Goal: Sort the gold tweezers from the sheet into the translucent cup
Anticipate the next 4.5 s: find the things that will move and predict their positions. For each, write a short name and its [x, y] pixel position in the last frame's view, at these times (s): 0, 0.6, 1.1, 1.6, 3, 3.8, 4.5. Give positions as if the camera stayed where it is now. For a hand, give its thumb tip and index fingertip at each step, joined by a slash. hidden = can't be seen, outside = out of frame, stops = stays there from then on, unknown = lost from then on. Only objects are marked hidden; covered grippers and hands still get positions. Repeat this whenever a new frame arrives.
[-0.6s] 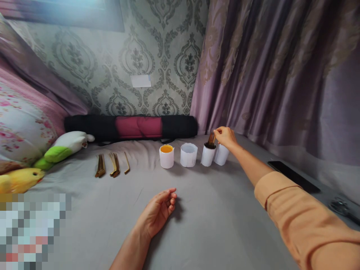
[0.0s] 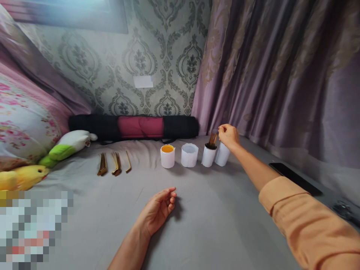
left hand: [171, 191]/[174, 188] [171, 191]/[174, 189] [171, 189]/[173, 188] [170, 190]/[173, 188] [143, 174]/[140, 174] [128, 172]/[129, 171] [129, 168]/[130, 168]
right hand: [221, 127]/[218, 128] [221, 129]/[218, 130] [211, 138]/[208, 142] [189, 159]/[187, 164] [185, 171]/[183, 178] stops

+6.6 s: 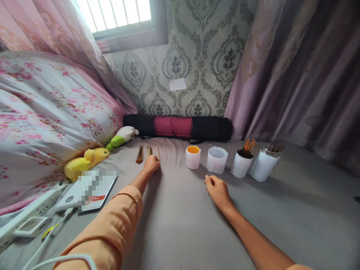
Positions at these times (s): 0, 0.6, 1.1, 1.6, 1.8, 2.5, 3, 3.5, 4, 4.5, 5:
gold angled tweezers: hidden hidden [159, 154] [161, 156] [162, 157] [167, 161] [172, 167] [174, 170] [176, 170] [184, 166] [196, 173]

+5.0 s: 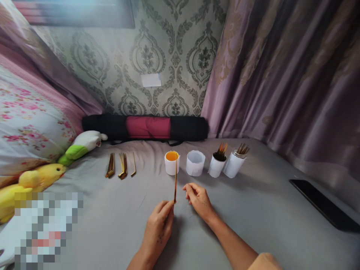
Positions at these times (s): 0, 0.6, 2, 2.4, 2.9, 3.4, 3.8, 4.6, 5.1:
gold angled tweezers: [175, 184] [184, 185] [187, 185] [187, 186] [187, 187] [188, 188] [190, 190] [194, 192] [194, 192]
left hand: [173, 212]/[179, 200] [174, 214]/[181, 205] [177, 209]/[177, 202] [174, 205]/[179, 204] [177, 210]/[181, 206] [178, 213]/[182, 209] stops
right hand: [187, 186]/[183, 191] [190, 184]/[183, 188] [188, 184]/[184, 187] [188, 184]/[185, 187] [188, 185]/[184, 189] [189, 187]/[185, 190] [194, 181]/[190, 184] [211, 170]/[206, 172] [211, 171]/[207, 175]

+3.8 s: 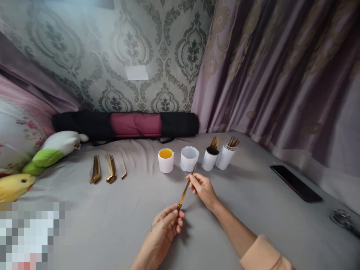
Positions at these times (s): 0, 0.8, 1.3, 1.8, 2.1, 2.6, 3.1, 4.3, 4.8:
gold angled tweezers: [187, 186] [192, 187] [192, 187] [200, 180] [215, 163] [232, 141] [231, 140] [218, 145] [217, 147]
left hand: [179, 211]/[181, 206] [179, 210]/[181, 206] [179, 211]/[181, 207] [174, 208]/[178, 204] stops
right hand: [191, 176]/[187, 179] [207, 164]/[202, 166] [207, 165]/[203, 169] [218, 158]/[214, 162] [235, 145]/[231, 149] [256, 123]/[251, 129] [252, 123]/[245, 125] [224, 137]/[221, 141] [223, 139]/[220, 143]

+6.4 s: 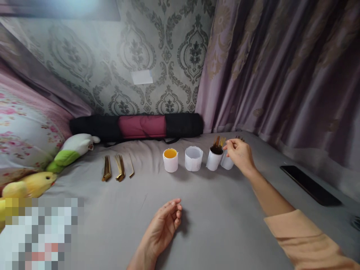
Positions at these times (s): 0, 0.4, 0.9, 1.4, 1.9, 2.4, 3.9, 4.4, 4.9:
left hand: [176, 204]/[179, 200] [176, 205]/[179, 201] [175, 205]/[178, 201] [176, 203]/[179, 202] [174, 200]/[175, 198] [149, 183]/[149, 184] [131, 174]/[134, 173] [130, 174]/[135, 173] [133, 173]/[135, 171]
right hand: [228, 142]/[226, 144] [216, 152]/[214, 158] [193, 169]/[192, 176] [175, 179]/[174, 187] [175, 182]/[175, 189] stops

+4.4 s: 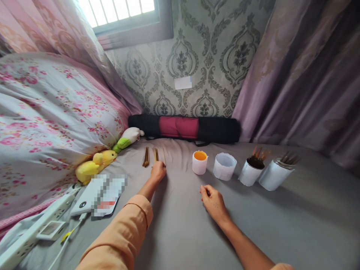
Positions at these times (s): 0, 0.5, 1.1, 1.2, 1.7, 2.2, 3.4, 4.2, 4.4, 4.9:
gold angled tweezers: [164, 157] [164, 157] [166, 158] [166, 158] [168, 162] [171, 167] [183, 172] [199, 176] [204, 174] [205, 177]
left hand: [163, 167]/[166, 167] [165, 166]/[167, 165] [169, 165]/[168, 162] [169, 165]/[168, 163] [173, 171]/[173, 168] [178, 179]/[179, 175] [191, 193]/[193, 188] [196, 202]/[203, 195] [198, 203]/[206, 197] [198, 204]/[205, 198]
right hand: [201, 187]/[200, 194] [202, 187]/[201, 194] [202, 187]/[201, 195] [202, 187]/[201, 194] [201, 187]/[201, 195] [201, 187]/[200, 195] [202, 187]/[199, 191] [206, 183]/[200, 186] stops

